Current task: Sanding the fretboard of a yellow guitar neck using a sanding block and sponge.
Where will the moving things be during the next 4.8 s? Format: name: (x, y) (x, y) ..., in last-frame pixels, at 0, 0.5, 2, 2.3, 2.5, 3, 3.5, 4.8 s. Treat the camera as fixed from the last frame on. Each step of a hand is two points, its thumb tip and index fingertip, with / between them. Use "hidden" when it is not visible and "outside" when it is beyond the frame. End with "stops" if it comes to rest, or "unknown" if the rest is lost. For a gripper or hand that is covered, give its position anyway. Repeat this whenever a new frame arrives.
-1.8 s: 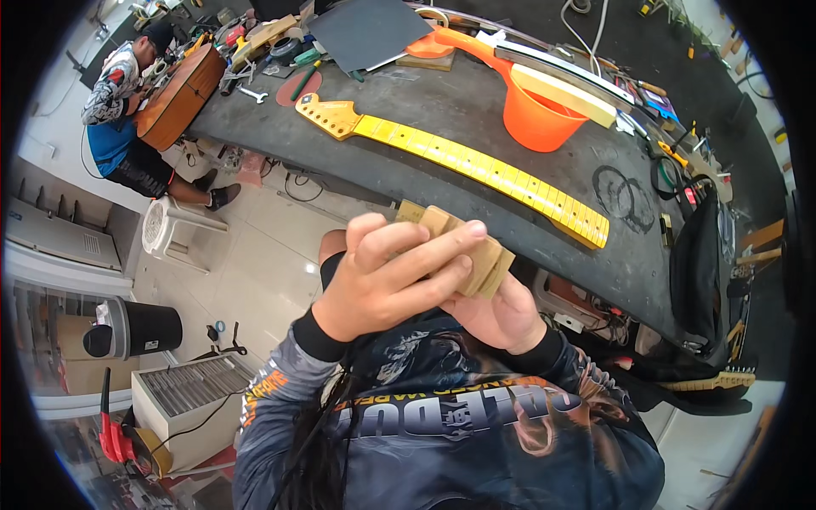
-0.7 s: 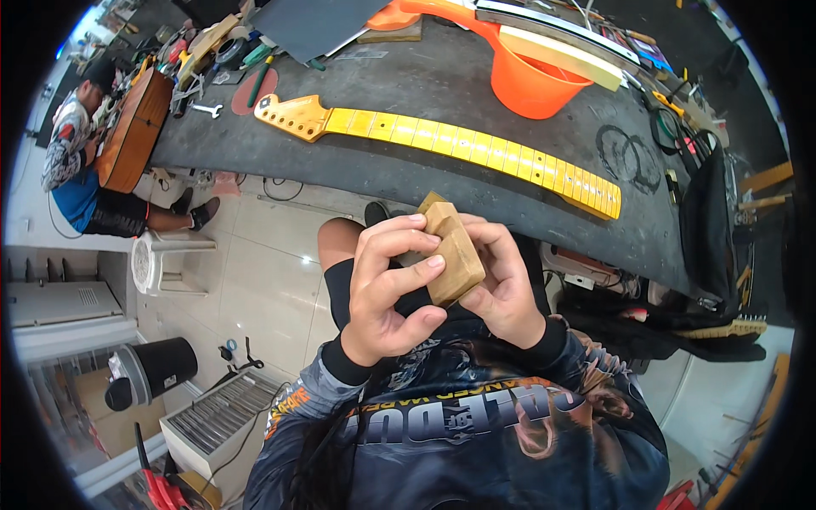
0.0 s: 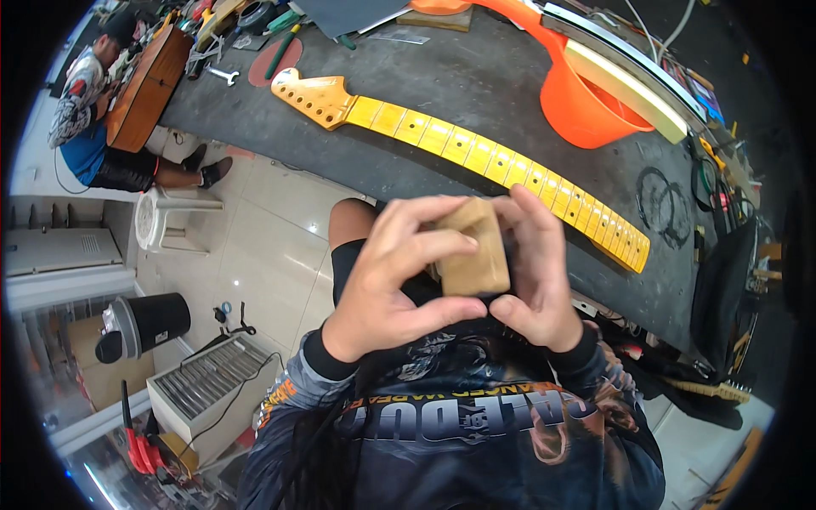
wooden sanding block with sandpaper: (472, 249) (380, 143) (465, 169) (418, 144) (414, 138) (415, 133) (334, 115) (307, 131)
metal leveling beam: (631, 59) (631, 59) (631, 59) (631, 59) (631, 59) (631, 59) (631, 59) (591, 176)
yellow guitar neck: (478, 153) (467, 163) (449, 150) (465, 164) (462, 161) (461, 161) (461, 172) (461, 172)
left hand: (479, 312)/(474, 243) (400, 159)/(375, 129) (492, 201)/(483, 166) (446, 165)/(428, 135) (440, 163)/(426, 136) (445, 154)/(431, 134) (293, 117)/(313, 88) (253, 142)/(293, 102)
right hand: (489, 311)/(521, 183) (523, 221)/(516, 181) (526, 232)/(539, 185) (528, 233)/(543, 185) (531, 233)/(545, 184) (529, 237)/(544, 187) (677, 110)/(685, 70) (610, 208)/(613, 185)

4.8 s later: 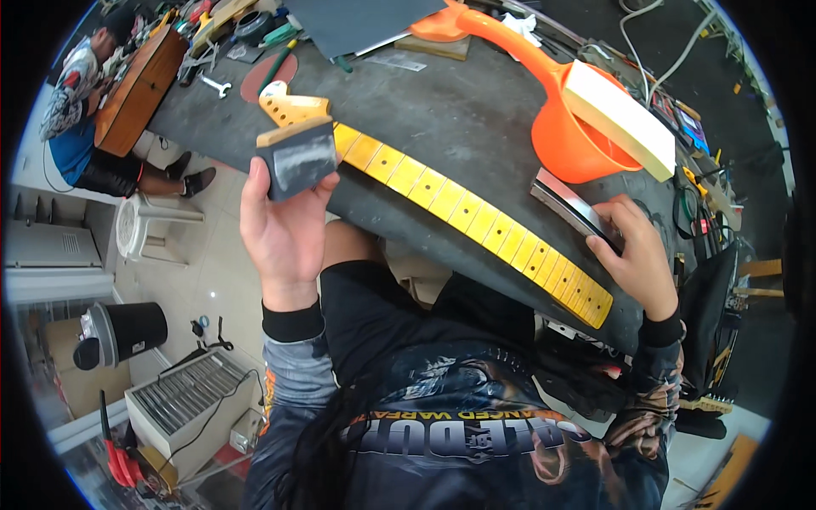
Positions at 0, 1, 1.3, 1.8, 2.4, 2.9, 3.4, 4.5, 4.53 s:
wooden sanding block with sandpaper: (298, 157) (329, 194) (331, 197) (340, 195) (331, 201) (326, 195) (405, 185) (305, 224) (304, 224)
pale yellow sponge: (621, 119) (616, 115) (590, 131) (639, 125) (609, 141) (454, 195) (614, 333) (379, 159) (392, 166)
left hand: (243, 165)/(285, 126) (275, 191)/(327, 157) (278, 190)/(331, 160) (279, 187)/(335, 156) (266, 195)/(329, 172) (307, 196)/(315, 172) (386, 182)/(388, 154) (280, 229)/(288, 195) (285, 229)/(291, 195)
right hand: (593, 242)/(597, 219) (632, 135)/(630, 97) (602, 155)/(604, 122) (655, 144)/(653, 114) (617, 177)/(623, 131) (465, 232)/(453, 185) (613, 369)/(622, 326) (398, 194)/(381, 151) (406, 199)/(388, 154)

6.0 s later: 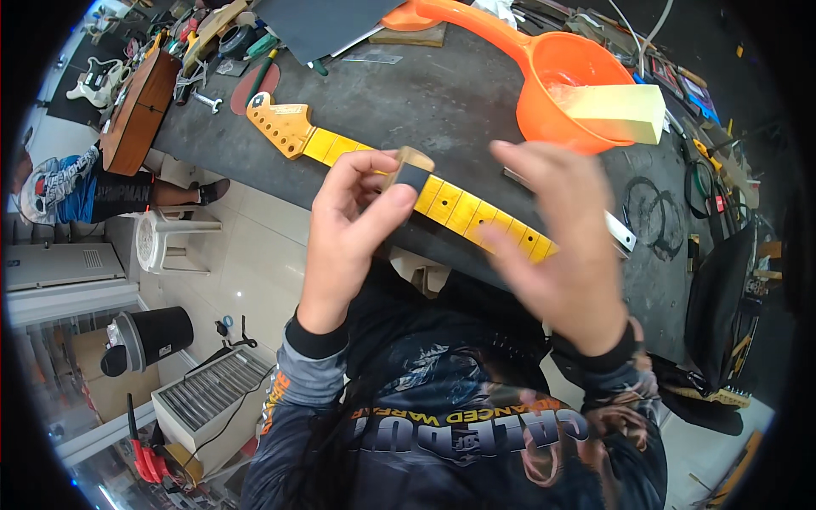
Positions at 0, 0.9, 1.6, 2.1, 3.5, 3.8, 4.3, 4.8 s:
wooden sanding block with sandpaper: (409, 176) (417, 196) (342, 149) (447, 206) (468, 275) (471, 274) (468, 273) (384, 170)
yellow guitar neck: (440, 200) (440, 200) (414, 198) (399, 179) (416, 200) (416, 200) (416, 200) (431, 205)
left hand: (414, 196)/(395, 162) (418, 215)/(406, 178) (383, 175)/(362, 144) (461, 235)/(452, 193) (473, 323)/(463, 259) (470, 318)/(464, 268) (469, 318)/(461, 269) (407, 200)/(386, 159)
right hand: (497, 223)/(509, 146) (443, 257)/(470, 182) (486, 266)/(500, 219) (495, 268)/(506, 219) (473, 250)/(463, 226) (478, 253)/(468, 228) (475, 251)/(470, 230) (512, 281)/(522, 230)

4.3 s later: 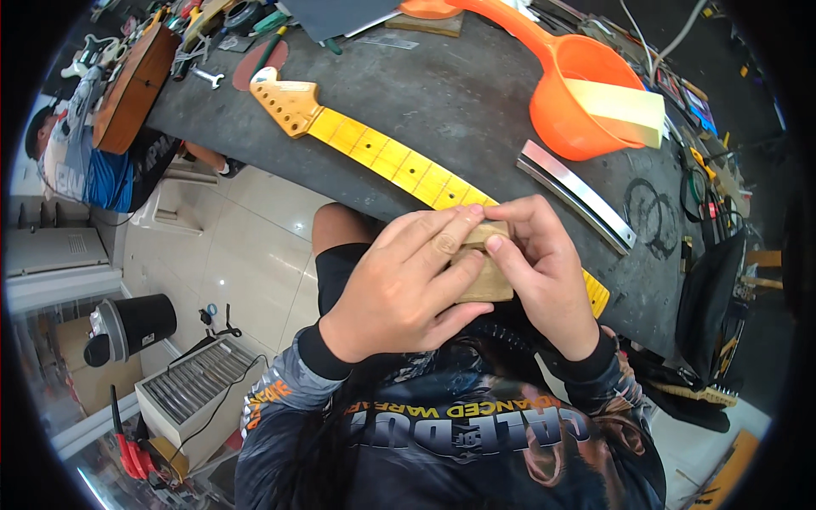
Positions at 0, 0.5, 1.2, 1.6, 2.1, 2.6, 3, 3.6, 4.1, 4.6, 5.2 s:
wooden sanding block with sandpaper: (482, 261) (397, 153) (373, 130) (320, 109) (409, 167) (308, 116) (314, 121) (315, 130) (380, 173) (313, 125) (394, 172)
yellow guitar neck: (433, 185) (442, 192) (417, 180) (394, 164) (384, 151) (399, 165) (404, 163) (405, 160) (398, 148) (404, 161) (401, 153)
left hand: (480, 307)/(477, 256) (418, 185)/(400, 142) (403, 171)/(393, 128) (360, 137)/(347, 101) (414, 183)/(408, 138) (346, 145)/(336, 108) (340, 148)/(330, 114) (357, 159)/(348, 127) (390, 188)/(379, 145) (349, 154)/(337, 120) (403, 197)/(398, 155)
right hand: (489, 240)/(485, 218) (517, 272)/(531, 221) (502, 274)/(516, 220) (508, 276)/(521, 221) (512, 277)/(524, 222) (513, 278)/(525, 220) (516, 277)/(526, 219) (517, 272)/(527, 217) (518, 271)/(526, 218) (515, 270)/(525, 217) (510, 268)/(522, 216)

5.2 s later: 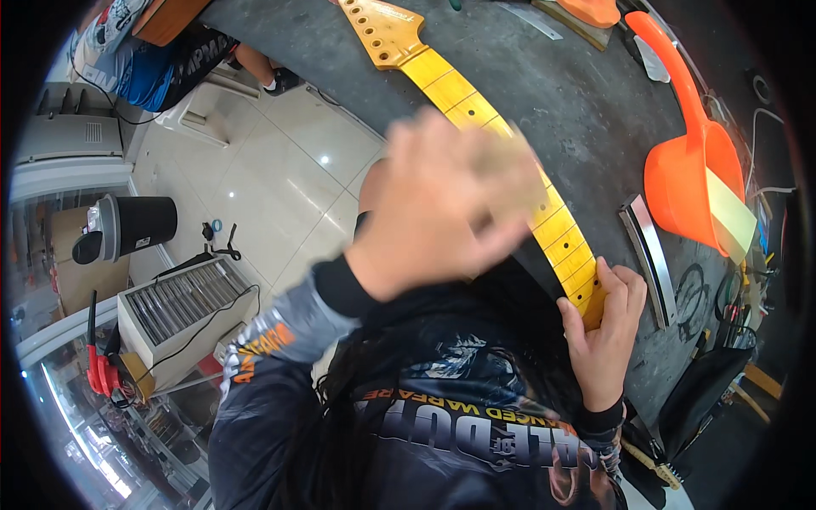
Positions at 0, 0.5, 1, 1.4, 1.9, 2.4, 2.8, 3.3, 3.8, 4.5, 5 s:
wooden sanding block with sandpaper: (510, 172) (466, 93) (574, 226) (528, 142) (570, 205) (526, 140) (480, 101) (570, 251) (441, 74) (548, 220) (432, 80)
yellow guitar neck: (510, 147) (523, 178) (517, 158) (542, 204) (516, 158) (547, 212) (540, 201) (526, 175) (530, 192) (531, 171) (538, 205)
left hand: (508, 202)/(524, 156) (501, 141)/(499, 95) (567, 241)/(580, 204) (546, 193)/(552, 152) (567, 219)/(576, 179) (543, 197)/(556, 149) (521, 145)/(518, 102) (563, 254)/(579, 212) (464, 102)/(442, 57) (543, 238)/(560, 195) (383, 64)/(448, 52)
right hand: (566, 305)/(602, 263) (564, 302)/(601, 261) (562, 300)/(600, 261) (561, 301)/(602, 263) (560, 299)/(628, 246) (560, 300)/(639, 245) (559, 299)/(636, 242) (563, 299)/(604, 271) (578, 319)/(614, 282) (577, 317)/(610, 287) (571, 316)/(607, 288)

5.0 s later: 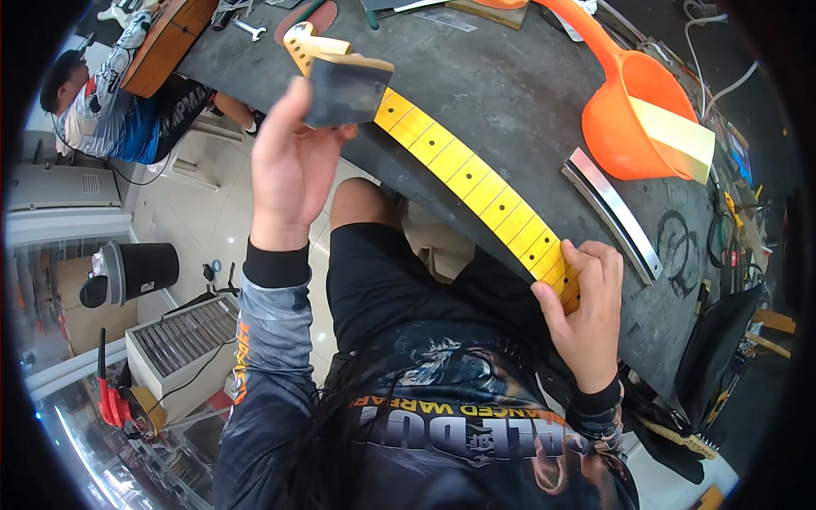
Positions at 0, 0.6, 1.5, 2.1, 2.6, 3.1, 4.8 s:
wooden sanding block with sandpaper: (347, 89) (386, 104) (535, 43) (696, 125) (649, 41) (443, 131) (397, 108)
pale yellow sponge: (675, 138) (675, 138) (667, 136) (696, 153) (678, 134) (680, 141) (667, 111)
yellow guitar neck: (465, 175) (468, 178) (484, 195) stops
left hand: (303, 85)/(359, 64) (433, 154)/(434, 119) (489, 10)/(532, 10) (715, 137)/(693, 107) outside/(659, 40) (459, 159)/(449, 109) (336, 86)/(405, 71)
right hand: (540, 286)/(569, 249) (539, 289)/(567, 249) (684, 170)/(707, 133) (690, 158)/(714, 142) (685, 160)/(713, 139) (661, 217)/(688, 197) (686, 140)/(675, 101)

